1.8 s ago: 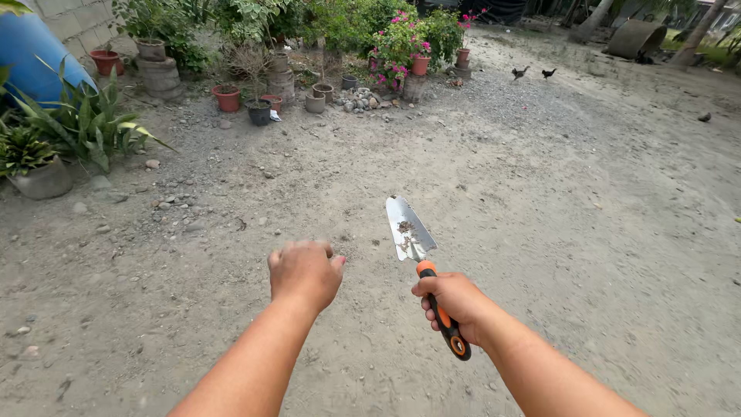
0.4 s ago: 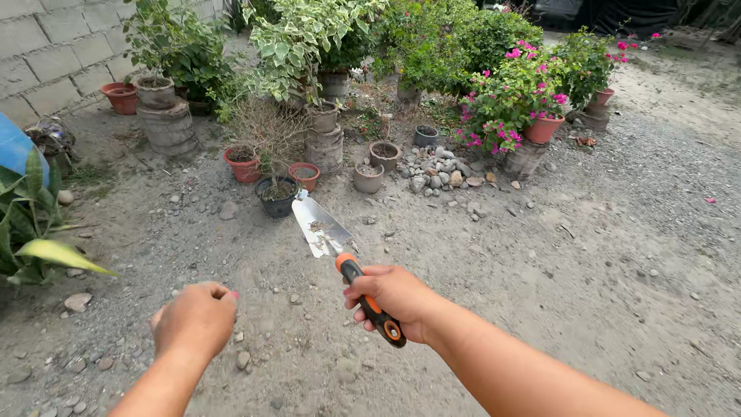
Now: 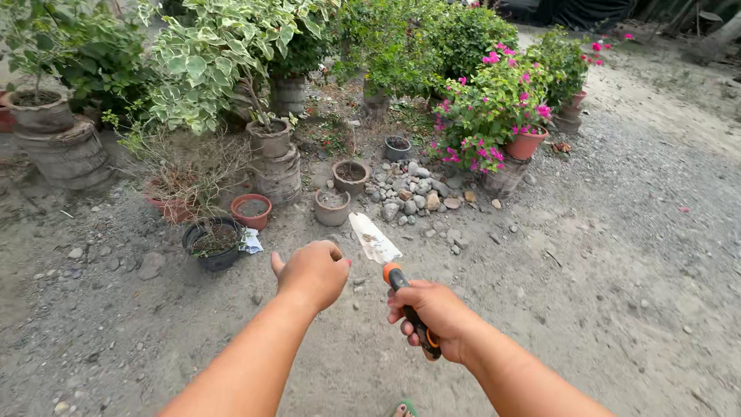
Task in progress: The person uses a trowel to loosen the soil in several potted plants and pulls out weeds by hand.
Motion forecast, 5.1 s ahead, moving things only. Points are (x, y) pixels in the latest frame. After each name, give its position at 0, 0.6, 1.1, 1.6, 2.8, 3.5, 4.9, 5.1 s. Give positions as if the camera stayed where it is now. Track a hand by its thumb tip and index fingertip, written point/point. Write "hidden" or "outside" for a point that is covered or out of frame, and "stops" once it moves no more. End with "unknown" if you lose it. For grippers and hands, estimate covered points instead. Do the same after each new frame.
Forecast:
metal trowel with orange and black handle: (390, 270) (330, 112) (327, 83) (295, 88) (283, 109) (277, 114) (283, 106) (282, 101)
left hand: (342, 264)/(336, 268) (296, 143)/(290, 146) (312, 91)/(305, 92) (295, 121)/(284, 123) (283, 140)/(274, 142) stops
right hand: (391, 298)/(394, 301) (340, 123)/(342, 129) (336, 88)/(335, 93) (303, 86)/(302, 87) (285, 109)/(288, 111) (284, 115)/(282, 115) (287, 108)/(293, 104) (290, 101)/(292, 97)

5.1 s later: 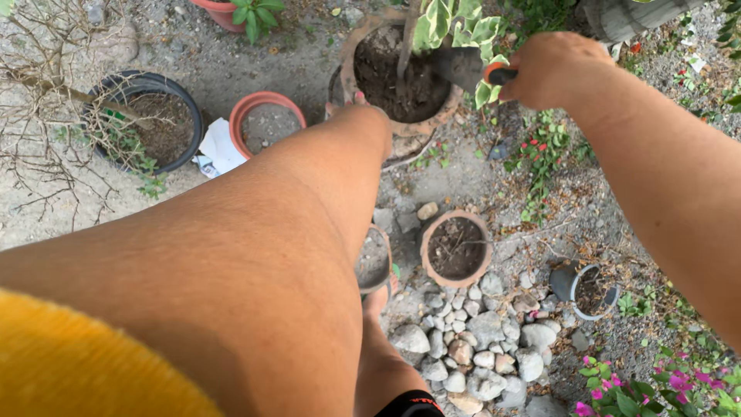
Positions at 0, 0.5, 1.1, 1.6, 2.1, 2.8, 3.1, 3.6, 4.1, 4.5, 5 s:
metal trowel with orange and black handle: (489, 73) (471, 48) (479, 70) (487, 100) (472, 83) (449, 119) (386, 99) (382, 80) (385, 87) (429, 117) (441, 131)
left hand: (367, 154)/(361, 119) (377, 149)/(370, 116) (381, 143)/(376, 112) (382, 142)/(376, 113) (379, 141)/(373, 113) (375, 138)/(370, 113) (371, 139)/(366, 115) (364, 140)/(365, 110) (357, 121)/(356, 113) (356, 104)/(362, 53) (332, 144)/(341, 93)
right hand: (498, 97)/(525, 88) (492, 65)/(494, 46) (497, 96)/(503, 78) (488, 106)/(515, 123) (478, 76)/(504, 98) (468, 111)/(455, 141) (397, 90)/(387, 104) (392, 70)/(380, 75) (403, 76)/(386, 90) (429, 127)/(431, 139) (443, 150)/(445, 148)

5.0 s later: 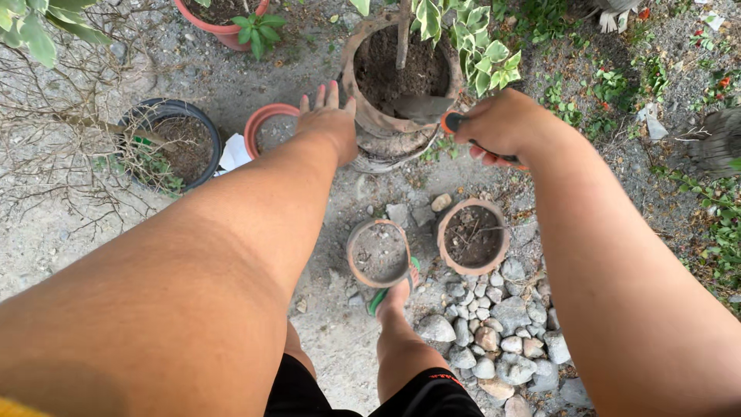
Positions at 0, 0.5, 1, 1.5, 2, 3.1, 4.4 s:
metal trowel with orange and black handle: (448, 122) (455, 127) (463, 116) (476, 85) (655, 211) outside outside
left hand: (344, 144)/(350, 95) (366, 165)/(375, 119) (376, 169)/(380, 121) (422, 132)/(418, 66) (510, 192)/(518, 148) outside outside
right hand: (451, 140)/(453, 138) (462, 142)/(461, 150) (468, 140)/(472, 128) (470, 97)/(476, 116) (645, 242)/(608, 248) outside outside

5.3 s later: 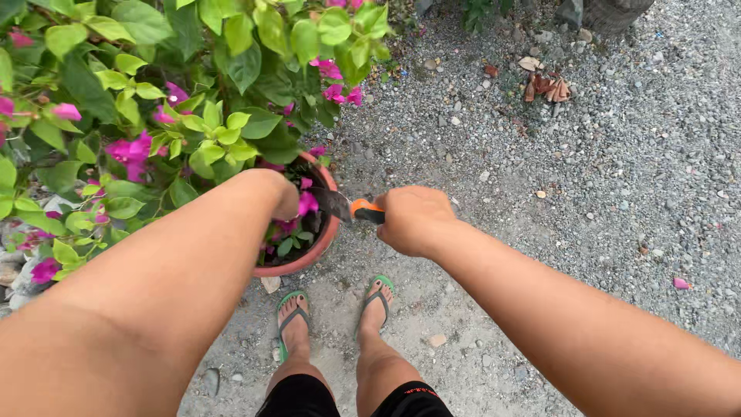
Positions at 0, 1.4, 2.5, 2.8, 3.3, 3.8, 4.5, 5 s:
metal trowel with orange and black handle: (358, 208) (344, 170) (357, 164) (344, 170) (341, 172) (337, 159) (392, 162) (582, 20)
left hand: (288, 218)/(281, 217) (298, 174)/(280, 170) (284, 187)/(269, 188) (284, 186)/(274, 186) (276, 202)/(262, 199) (274, 210)/(269, 210) (308, 160)/(307, 157) (339, 105)/(333, 114)
right hand: (387, 231)/(382, 213) (374, 177)/(373, 175) (373, 180)/(383, 174) (365, 188)/(365, 179) (349, 181)/(364, 174) (359, 167)/(382, 156) (409, 187)/(411, 182) (592, 31)/(588, 54)

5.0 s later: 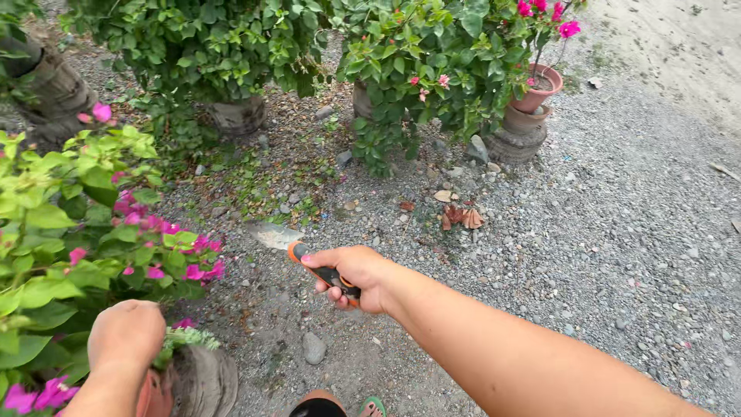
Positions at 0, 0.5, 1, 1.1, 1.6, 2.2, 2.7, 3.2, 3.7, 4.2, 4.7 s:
metal trowel with orange and black handle: (296, 251) (449, 118) (623, 77) (637, 64) (654, 48) (577, 65) (568, 75) (576, 65) (583, 61) (585, 55) outside
left hand: (144, 310)/(148, 314) (392, 140)/(396, 141) (504, 113)/(499, 110) (527, 103)/(521, 100) (598, 47)/(589, 58) (580, 75)/(570, 84) (586, 84)/(578, 93) (598, 82)/(592, 92) (597, 72)/(586, 81) (600, 33)/(594, 42) outside
right hand: (305, 260)/(315, 275) (453, 130)/(450, 145) (627, 88)/(622, 98) (639, 71)/(635, 82) (656, 54)/(657, 60) (587, 67)/(584, 68) (577, 79)/(578, 76) (579, 67)/(581, 67) (580, 58)/(583, 62) (588, 53)/(594, 54) outside

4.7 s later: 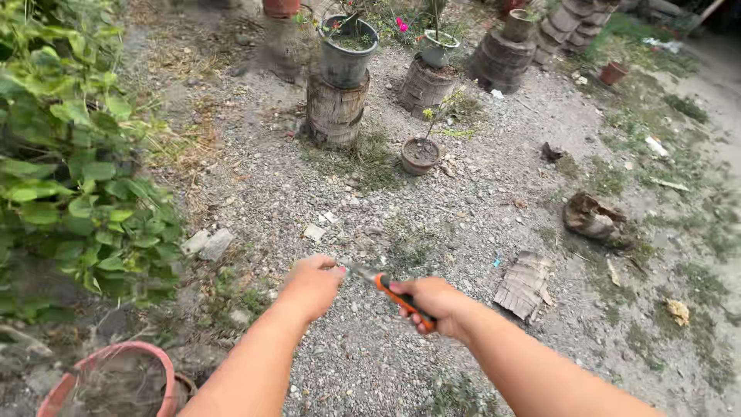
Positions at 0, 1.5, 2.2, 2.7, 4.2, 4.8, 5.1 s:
metal trowel with orange and black handle: (381, 281) (362, 11) (352, 24) (349, 25) (350, 26) (345, 23) (348, 31)
left hand: (342, 272)/(334, 268) (342, 26)/(341, 32) (340, 19)/(337, 25) (336, 33)/(339, 37) (354, 53)/(351, 60) (339, 38)/(344, 39) (335, 39)/(338, 43)
right hand: (388, 285)/(393, 299) (363, 13)/(366, 17) (354, 20)/(358, 32) (346, 25)/(353, 31) (343, 25)/(347, 35) (343, 19)/(347, 31) (346, 30)/(353, 37)

